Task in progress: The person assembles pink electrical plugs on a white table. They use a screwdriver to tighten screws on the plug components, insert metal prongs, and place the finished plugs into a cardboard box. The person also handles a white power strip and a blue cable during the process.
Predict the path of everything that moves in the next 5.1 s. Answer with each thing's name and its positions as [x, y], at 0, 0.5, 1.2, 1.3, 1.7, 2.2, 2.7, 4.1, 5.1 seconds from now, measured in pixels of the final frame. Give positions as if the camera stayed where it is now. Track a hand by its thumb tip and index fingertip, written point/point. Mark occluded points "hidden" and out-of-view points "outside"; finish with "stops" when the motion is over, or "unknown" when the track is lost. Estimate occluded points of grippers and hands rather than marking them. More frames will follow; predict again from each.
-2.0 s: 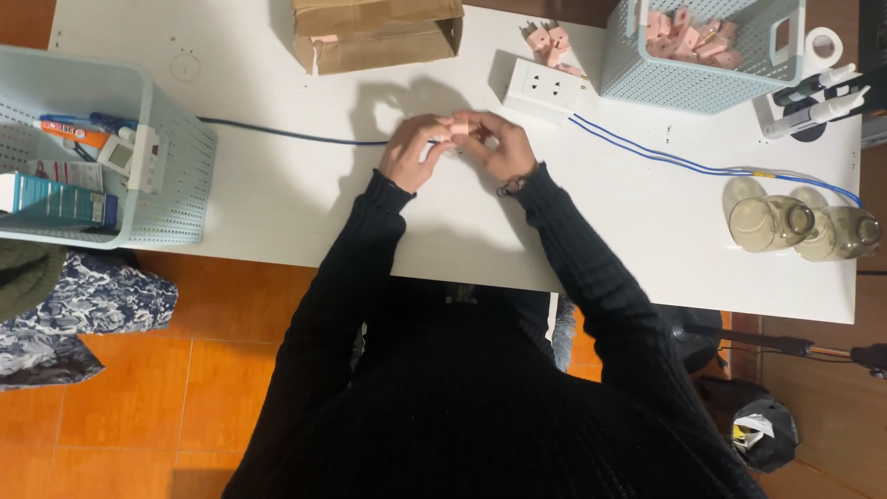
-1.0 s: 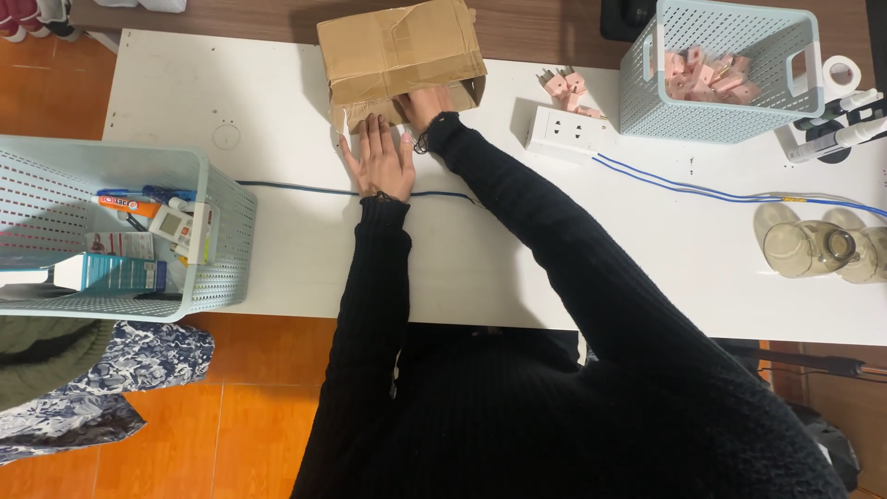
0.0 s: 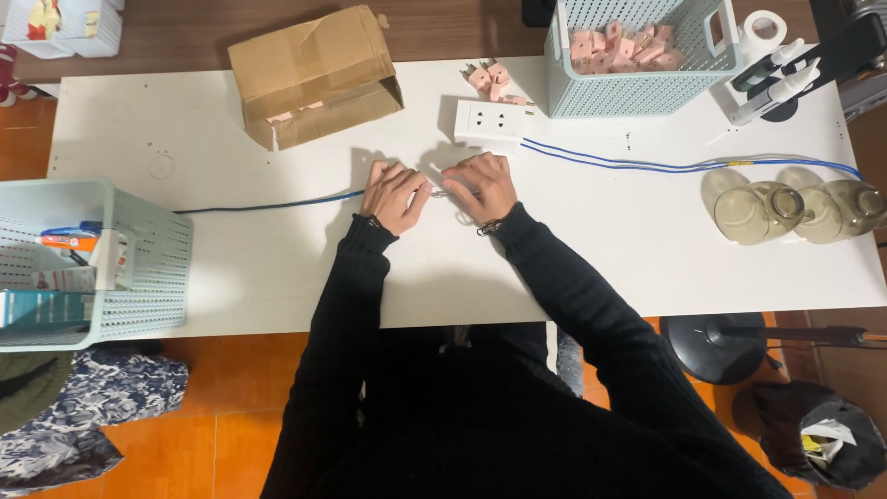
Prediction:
right hand: [442, 183]/[446, 175] [445, 191]/[450, 187] [449, 190]/[455, 183] [451, 189]/[458, 185] [453, 190]/[457, 188] [445, 199]/[449, 193] stops

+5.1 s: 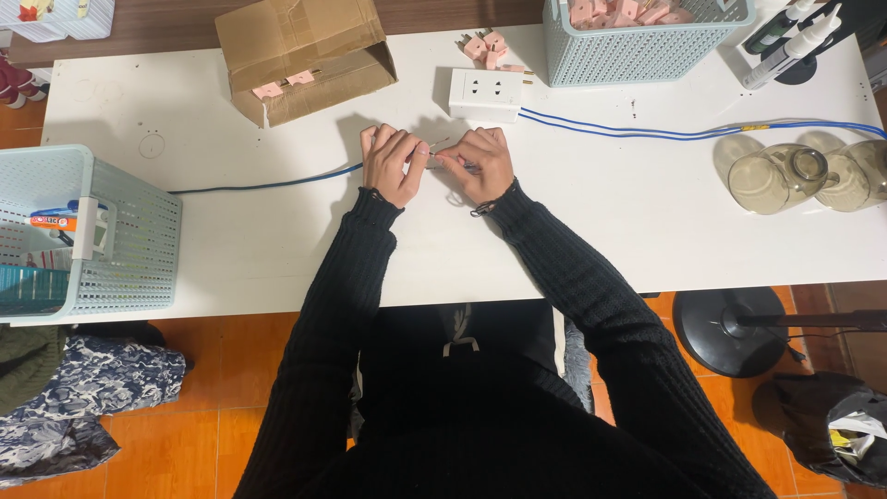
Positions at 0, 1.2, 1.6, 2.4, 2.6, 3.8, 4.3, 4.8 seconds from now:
pink two-pin plug: [475, 49] [475, 49] [469, 72] [456, 127] [450, 142] stops
clear-handled screwdriver: [455, 168] [493, 123] [530, 91] [526, 93] [522, 111] [492, 123] stops
left hand: [426, 146]/[420, 161] [449, 91]/[448, 80] [502, 52]/[482, 35] [452, 126]/[462, 109] [446, 144]/[455, 124] [446, 153]/[452, 132] [449, 153]/[451, 134] [444, 138]/[448, 137]
right hand: [437, 156]/[441, 156] [494, 125]/[501, 125] [528, 97]/[531, 99] [522, 99]/[533, 96] [501, 106]/[516, 103] [493, 120]/[516, 99] stops

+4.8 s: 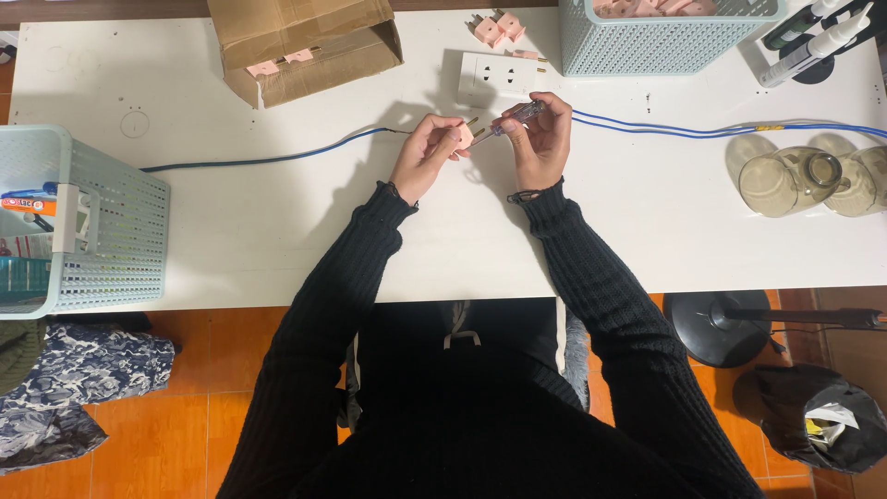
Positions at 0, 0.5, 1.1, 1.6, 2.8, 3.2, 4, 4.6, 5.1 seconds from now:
pink two-pin plug: [462, 136] [457, 132] [457, 138] [456, 137] [458, 142] [467, 159] [466, 159] [466, 161] [461, 166]
clear-handled screwdriver: [509, 119] [516, 120] [501, 130] [500, 131] [499, 134] [488, 141] [471, 147] [470, 142] [475, 141]
left hand: [456, 133]/[459, 130] [463, 145]/[457, 119] [459, 147]/[465, 129] [454, 145]/[466, 118] [462, 151]/[466, 130] [467, 170]/[469, 149] [464, 175]/[463, 161] stops
right hand: [506, 119]/[531, 99] [518, 116]/[544, 98] [511, 136]/[520, 113] [504, 135]/[518, 120] [502, 137]/[511, 116] [487, 138]/[489, 121] [469, 137]/[457, 123] [477, 136]/[463, 115] [464, 142]/[464, 120]

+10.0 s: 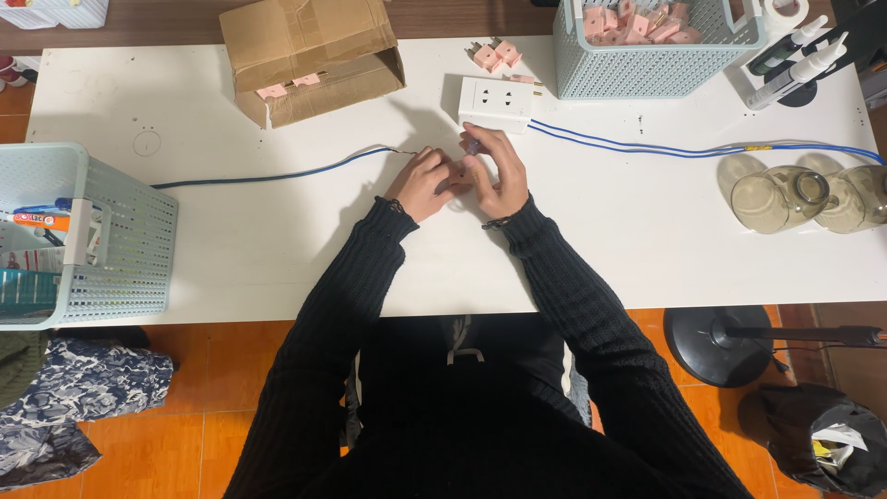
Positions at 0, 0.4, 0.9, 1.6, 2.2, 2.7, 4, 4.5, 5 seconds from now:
pink two-pin plug: [459, 175] [459, 174] [464, 168] [461, 182] [441, 156] [437, 153] [426, 146] [420, 144] [416, 142]
clear-handled screwdriver: [473, 148] [475, 146] [521, 136] [509, 167] [499, 183] [500, 185] [499, 186] [493, 183] [499, 196]
left hand: [461, 188]/[454, 178] [461, 186]/[452, 179] [464, 174]/[464, 168] [454, 167]/[467, 160] [427, 141]/[440, 133] [421, 136]/[436, 134] [408, 133]/[422, 129] [401, 128]/[414, 122] [400, 129]/[413, 123]
right hand: [467, 154]/[468, 124] [469, 152]/[472, 122] [510, 136]/[516, 106] [491, 157]/[488, 153] [473, 180]/[470, 177] [469, 183]/[465, 178] [468, 183]/[457, 179] [472, 182]/[451, 179] [475, 197]/[460, 188]

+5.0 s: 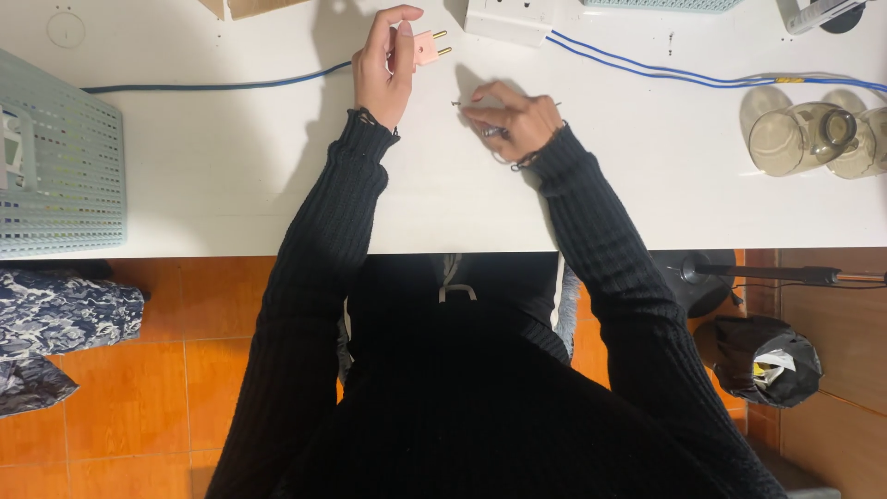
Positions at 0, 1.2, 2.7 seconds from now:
pink two-pin plug: [423, 49] [450, 83] [457, 113]
clear-handled screwdriver: [510, 123] [506, 100] [505, 72]
left hand: [403, 29]/[418, 22] [436, 62]/[450, 52] [464, 129]/[466, 102]
right hand: [484, 123]/[466, 111] [471, 99]/[483, 57] [512, 81]/[503, 65]

